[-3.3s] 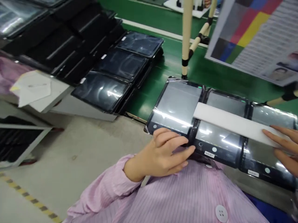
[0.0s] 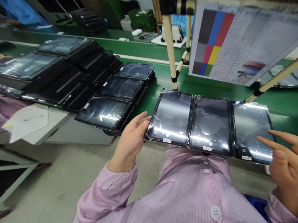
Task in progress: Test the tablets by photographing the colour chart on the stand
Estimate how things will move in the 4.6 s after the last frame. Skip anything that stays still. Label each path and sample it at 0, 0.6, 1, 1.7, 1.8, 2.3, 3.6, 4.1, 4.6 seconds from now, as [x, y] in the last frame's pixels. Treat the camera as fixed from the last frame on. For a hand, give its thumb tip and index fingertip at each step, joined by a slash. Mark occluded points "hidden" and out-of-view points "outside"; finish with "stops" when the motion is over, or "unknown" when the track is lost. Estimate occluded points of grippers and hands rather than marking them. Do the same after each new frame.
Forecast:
black tablet in plastic film: [171, 117] [194, 101] [222, 91] [226, 92] [225, 91] [206, 103] [174, 124] stops
black tablet in plastic film: [211, 126] [211, 126] [211, 126] [211, 126] [211, 126] [211, 126] [211, 129] [225, 98] [226, 91]
left hand: [149, 119]/[148, 112] [162, 113]/[164, 104] [205, 130]/[181, 94] [207, 131]/[180, 95] [190, 121]/[180, 95] [172, 117]/[165, 101] [191, 148]/[198, 148] [187, 132]/[184, 113] [208, 132]/[183, 105]
right hand: [270, 147]/[260, 136] [230, 123]/[231, 95] [257, 100]/[232, 97] [259, 102]/[232, 102] [258, 102]/[230, 101] [254, 99]/[284, 44] unknown

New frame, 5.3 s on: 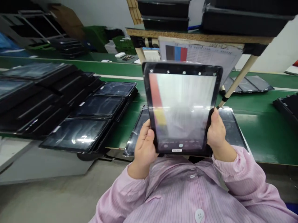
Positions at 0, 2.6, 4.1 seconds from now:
black tablet in plastic film: [182, 108] [190, 155] [190, 155]
black tablet in plastic film: [232, 129] [205, 102] [193, 114]
left hand: [152, 129]/[153, 115] [179, 138]/[163, 113] [165, 127]/[162, 111]
right hand: [216, 108]/[204, 93] [237, 102]/[202, 106] unknown

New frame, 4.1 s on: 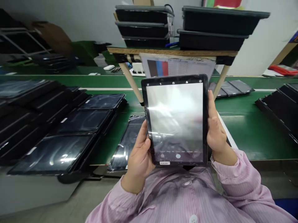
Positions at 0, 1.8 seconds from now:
black tablet in plastic film: [177, 121] [205, 133]
left hand: [149, 136]/[146, 121] [131, 140]/[134, 135]

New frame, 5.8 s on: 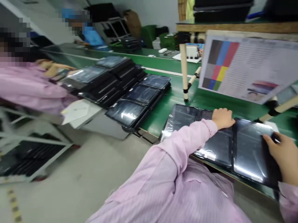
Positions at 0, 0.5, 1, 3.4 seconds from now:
black tablet in plastic film: [179, 121] [179, 121] [170, 125] outside
black tablet in plastic film: [217, 141] [217, 141] [205, 128] outside
black tablet in plastic film: [255, 152] [255, 152] [226, 128] outside
black tray of three tablets: [141, 96] [141, 94] [140, 93] [209, 139]
black plastic tray: [217, 146] [217, 146] [205, 134] outside

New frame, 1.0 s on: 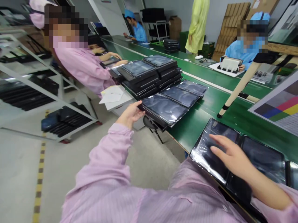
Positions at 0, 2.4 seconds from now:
black tablet in plastic film: [215, 149] outside
black tablet in plastic film: [258, 167] outside
black tablet in plastic film: [292, 180] outside
black tray of three tablets: [178, 98] [248, 175]
black plastic tray: [256, 175] outside
left hand: [142, 100]/[145, 102] [237, 137]/[235, 133]
right hand: [208, 148]/[207, 138] outside

